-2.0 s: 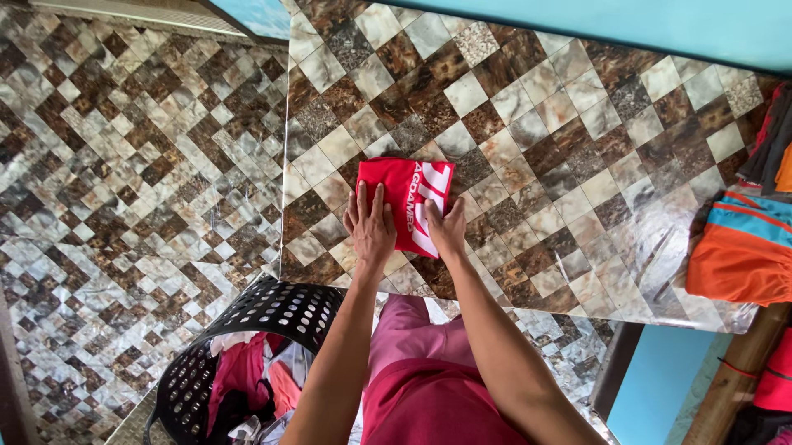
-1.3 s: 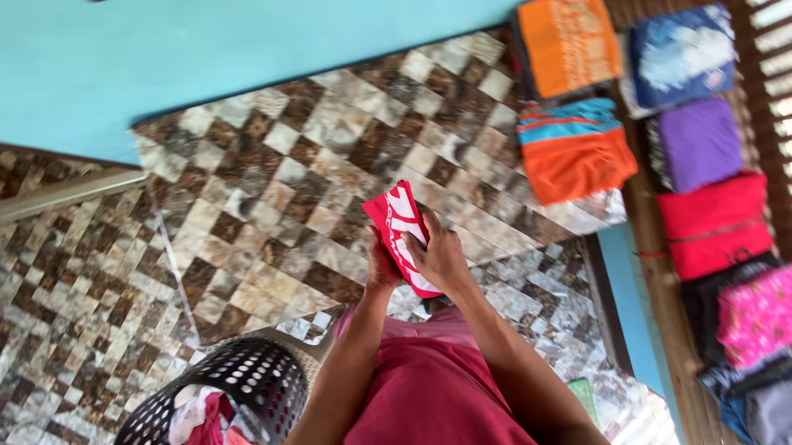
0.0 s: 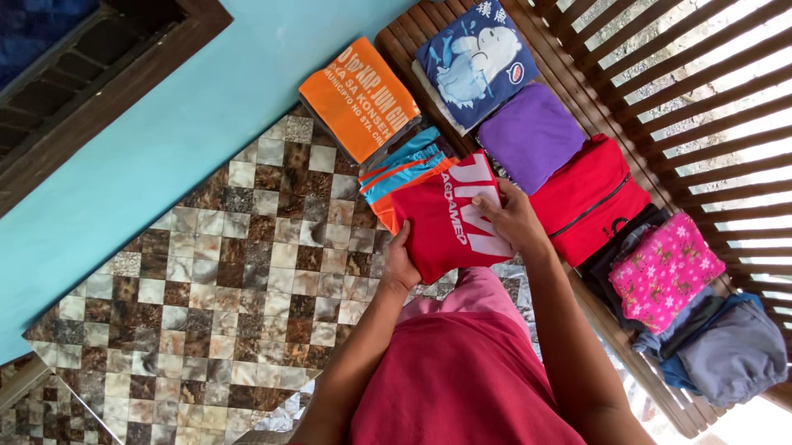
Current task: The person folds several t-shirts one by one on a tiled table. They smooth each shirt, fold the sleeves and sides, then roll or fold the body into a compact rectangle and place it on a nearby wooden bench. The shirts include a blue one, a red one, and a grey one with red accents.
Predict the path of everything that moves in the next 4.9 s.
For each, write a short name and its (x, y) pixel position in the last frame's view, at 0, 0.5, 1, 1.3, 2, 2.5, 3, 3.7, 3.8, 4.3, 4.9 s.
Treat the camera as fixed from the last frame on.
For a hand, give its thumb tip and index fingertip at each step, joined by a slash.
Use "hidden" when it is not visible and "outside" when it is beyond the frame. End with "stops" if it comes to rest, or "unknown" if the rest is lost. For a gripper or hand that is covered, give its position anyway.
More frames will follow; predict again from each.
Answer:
red t-shirt with white lettering: (453, 218) (460, 122) (456, 102) (463, 95) (564, 55) stops
left hand: (406, 221)/(431, 212) (436, 88)/(450, 85) (446, 67)/(437, 73) (501, 39)/(486, 20) (492, 205)/(478, 191) (457, 429)/(452, 421) outside outside outside outside outside
right hand: (474, 198)/(477, 187) (510, 49)/(505, 44) (512, 14)/(518, 4) (505, 19)/outside (478, 185)/(470, 181) (440, 421)/(440, 415) outside outside outside outside outside

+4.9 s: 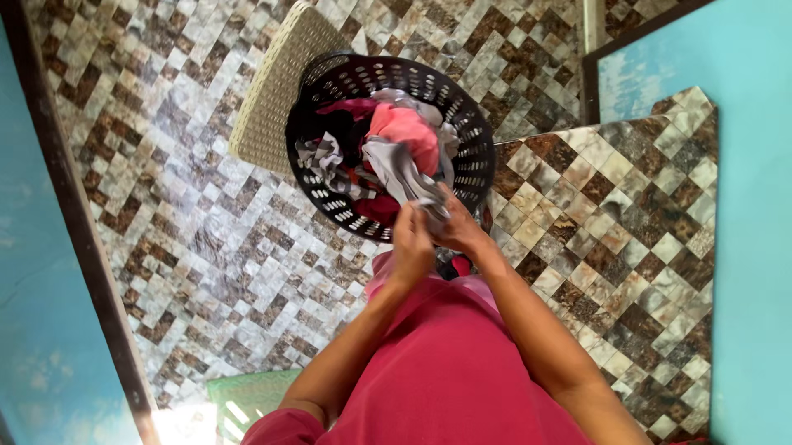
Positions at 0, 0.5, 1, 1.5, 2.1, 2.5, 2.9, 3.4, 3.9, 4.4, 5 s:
grey t-shirt with red cuffs: (406, 180) (554, 209) (727, 337) (710, 378) (708, 371) (729, 385) (704, 364) (678, 348) (666, 374) (737, 417) (717, 393)
left hand: (420, 209)/(431, 208) (525, 231)/(535, 182) (649, 304)/(651, 297) outside outside outside (783, 444)/(770, 444) outside (729, 366)/(726, 349) outside outside
right hand: (423, 222)/(423, 198) (630, 262)/(601, 231) outside outside outside outside outside outside outside outside outside

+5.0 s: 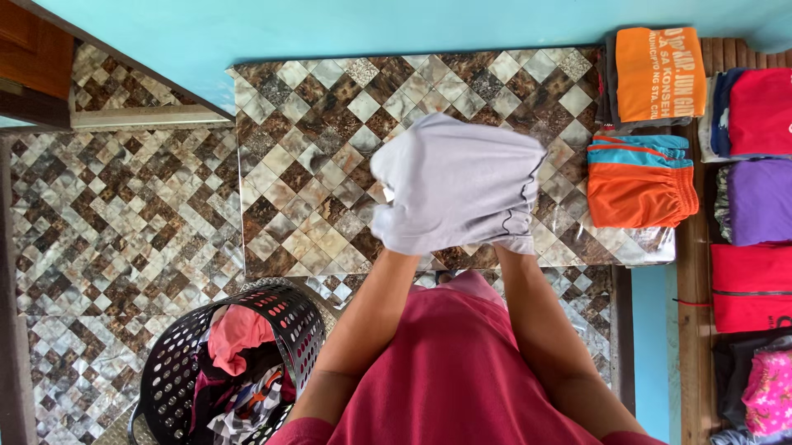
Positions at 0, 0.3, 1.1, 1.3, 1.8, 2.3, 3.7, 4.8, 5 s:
grey t-shirt with red cuffs: (458, 183) (460, 173) (472, 188) (473, 171) (473, 184) (473, 207) (419, 244) (434, 220) (444, 204)
left hand: (441, 163)/(454, 149) (429, 158)/(442, 145) (441, 239)/(459, 232) (446, 186)/(461, 177) (430, 149)/(447, 137) (371, 161)/(390, 146) (359, 130)/(378, 119) (388, 171)/(403, 170) (353, 181)/(373, 176)
right hand: (477, 177)/(472, 174) (480, 143)/(474, 142) (473, 117)/(467, 118) (465, 139)/(458, 140) (479, 177)/(471, 180) (535, 179)/(526, 183) (445, 279)/(448, 284) (487, 186)/(479, 195) (509, 177)/(499, 190)

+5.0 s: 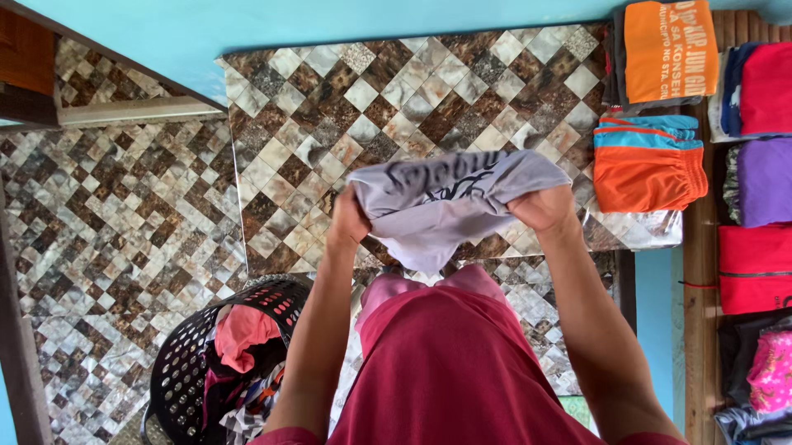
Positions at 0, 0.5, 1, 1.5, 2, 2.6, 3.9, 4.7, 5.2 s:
grey t-shirt with red cuffs: (448, 200) (458, 168) (438, 172) (433, 189) (434, 190) (454, 180) (393, 190) (444, 184) (460, 147)
left hand: (354, 178)/(374, 172) (348, 172)/(352, 151) (434, 175)/(451, 173) (348, 199)/(360, 191) (385, 211)/(396, 208) (360, 206)/(362, 183) (351, 167)/(368, 147) (444, 160)/(432, 176) (317, 160)/(340, 142)
right hand: (516, 172)/(506, 185) (629, 146)/(619, 142) (443, 184)/(438, 195) (530, 185)/(513, 167) (498, 208)/(508, 195) (565, 120)/(552, 134) (435, 191)/(433, 165) (441, 188)/(452, 170) (638, 72)/(640, 55)

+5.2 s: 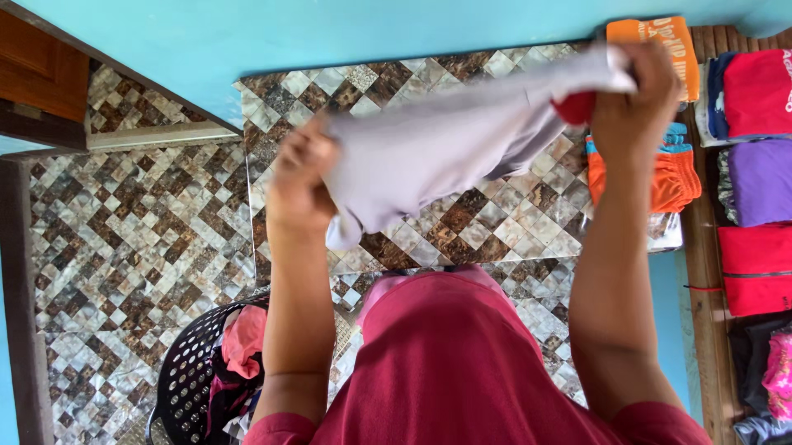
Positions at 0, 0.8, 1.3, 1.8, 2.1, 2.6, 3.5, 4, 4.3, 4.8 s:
grey t-shirt with red cuffs: (452, 142) (462, 178) (457, 184) (425, 205) (415, 211) (412, 205) (423, 214) (438, 215) (453, 194) (463, 188)
left hand: (324, 150)/(345, 137) (400, 224)/(405, 177) (401, 200)/(416, 174) (360, 211)/(381, 192) (349, 218)/(367, 195) (317, 208)/(334, 182) (338, 237)/(333, 245) (412, 229)/(409, 206) (393, 220)/(391, 216) (371, 225)/(362, 209)
right hand: (606, 75)/(606, 60) (486, 237)/(492, 240) (485, 201)/(478, 204) (472, 217)/(472, 218) (448, 221)/(447, 219) (536, 171)/(531, 176) (481, 193)/(484, 178) (491, 181)/(494, 177) (516, 177)/(523, 153) (580, 116)/(602, 100)

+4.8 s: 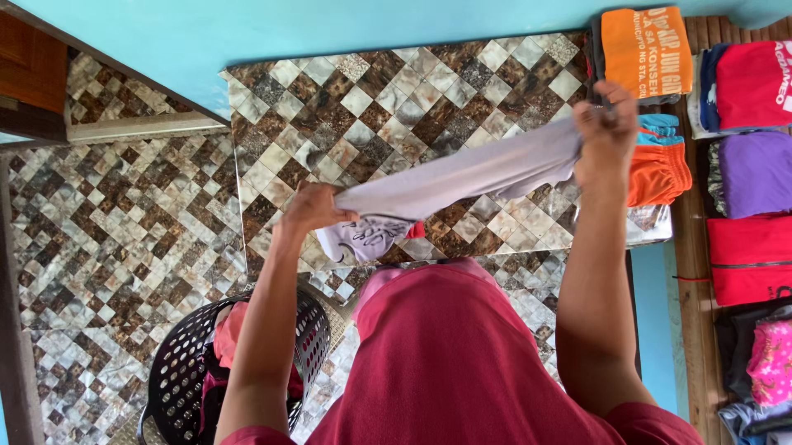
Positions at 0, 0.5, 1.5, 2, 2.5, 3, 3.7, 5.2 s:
grey t-shirt with red cuffs: (452, 183) (448, 179) (436, 232) (459, 49) (428, 152) (443, 191) (444, 195) (435, 204)
left hand: (356, 220)/(347, 203) (329, 199)/(330, 193) (335, 266)/(339, 252) (270, 84)/(247, 52) (376, 259)/(366, 239) (387, 290)/(383, 288) (390, 305)/(375, 297) (316, 253)/(316, 251)
right hand: (574, 109)/(597, 91) (572, 158)/(589, 148) (577, 246)/(570, 244) (694, 48)/(696, 37) (563, 214)/(562, 210) (557, 257)/(562, 254) (394, 295)/(396, 272) (371, 314)/(376, 311)

